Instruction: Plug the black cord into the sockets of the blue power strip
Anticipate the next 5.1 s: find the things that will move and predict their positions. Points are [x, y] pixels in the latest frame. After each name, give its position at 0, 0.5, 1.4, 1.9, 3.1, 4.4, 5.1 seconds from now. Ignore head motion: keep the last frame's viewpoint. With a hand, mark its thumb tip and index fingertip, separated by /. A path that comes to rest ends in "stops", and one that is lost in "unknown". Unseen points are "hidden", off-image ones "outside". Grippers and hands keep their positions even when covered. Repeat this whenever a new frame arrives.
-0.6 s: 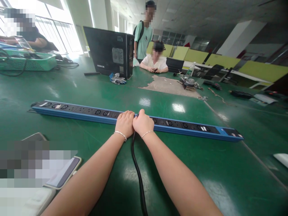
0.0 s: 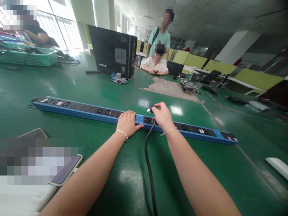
black power cord with plug: [147, 155] [163, 160] [164, 161] [163, 163] [164, 165] hidden [208, 175]
left hand: [142, 124]/[137, 114] [143, 125]/[137, 114] [143, 125]/[137, 114] [143, 124]/[137, 114] [153, 126]/[147, 116] stops
right hand: [154, 107]/[154, 106] [167, 118]/[167, 119] [163, 120]/[164, 120] stops

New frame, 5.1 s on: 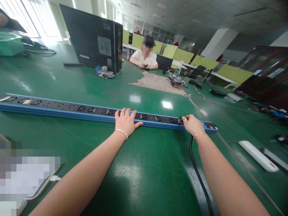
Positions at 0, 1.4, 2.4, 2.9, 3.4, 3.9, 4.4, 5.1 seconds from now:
black power cord with plug: [194, 163] [191, 164] [204, 163] [211, 167] [211, 165] [210, 166] [208, 169] [206, 166]
left hand: [142, 123]/[136, 112] [147, 122]/[138, 111] [147, 122]/[142, 113] stops
right hand: [183, 117]/[185, 119] [180, 120]/[182, 121] [197, 109]/[199, 111] [203, 118]/[204, 123] [199, 121]/[201, 123] stops

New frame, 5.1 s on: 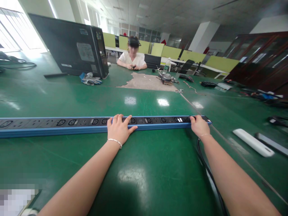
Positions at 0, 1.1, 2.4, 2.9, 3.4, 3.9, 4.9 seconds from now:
black power cord with plug: [204, 162] [220, 163] [214, 164] [215, 165] [225, 164] [215, 162] [209, 162]
right hand: [191, 117]/[193, 119] [202, 114]/[203, 118] [196, 117]/[198, 119] [196, 117]/[198, 119] [205, 108]/[205, 111] [193, 115]/[193, 117] [190, 117]/[193, 117]

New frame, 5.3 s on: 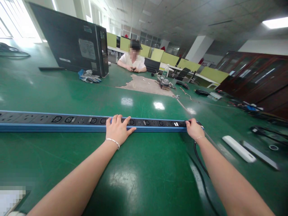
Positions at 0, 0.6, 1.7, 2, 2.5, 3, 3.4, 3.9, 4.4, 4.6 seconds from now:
black power cord with plug: [200, 162] [200, 166] [183, 162] [183, 163] [197, 165] [168, 162] [156, 159] [154, 161] [152, 162] [149, 162]
right hand: [189, 120]/[191, 121] [181, 118]/[182, 121] [168, 121]/[169, 122] [168, 121]/[169, 122] [182, 112]/[181, 113] [150, 118]/[150, 119] [142, 116]/[143, 118] [143, 116]/[143, 118] [142, 117]/[143, 119] [140, 119]/[142, 119]

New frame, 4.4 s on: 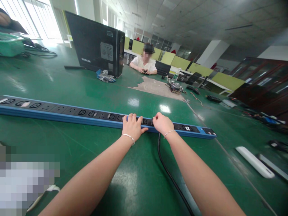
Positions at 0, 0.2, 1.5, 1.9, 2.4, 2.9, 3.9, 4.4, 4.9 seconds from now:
black power cord with plug: [162, 162] [160, 162] [156, 159] [154, 159] [165, 155] [124, 161] [122, 161] [124, 163] [125, 165]
left hand: [147, 128]/[142, 118] [147, 128]/[142, 118] [157, 121]/[154, 120] [156, 120]/[152, 119] [164, 109]/[160, 107] [129, 112]/[126, 112] [130, 117]/[127, 114] stops
right hand: [154, 118]/[155, 120] [152, 119]/[153, 120] [160, 125]/[157, 119] stops

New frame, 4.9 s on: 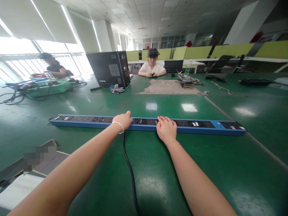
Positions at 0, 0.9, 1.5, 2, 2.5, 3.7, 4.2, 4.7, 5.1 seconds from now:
black power cord with plug: [128, 161] [125, 155] [107, 162] [105, 163] [105, 163] [109, 163] [107, 163] [112, 162] [122, 162]
left hand: [131, 118]/[129, 117] [120, 102]/[117, 103] [106, 114]/[104, 115] [107, 115]/[105, 115] [107, 116]/[105, 115] [110, 117]/[108, 117] [110, 117]/[108, 117] [116, 110]/[114, 110] [129, 115]/[127, 115]

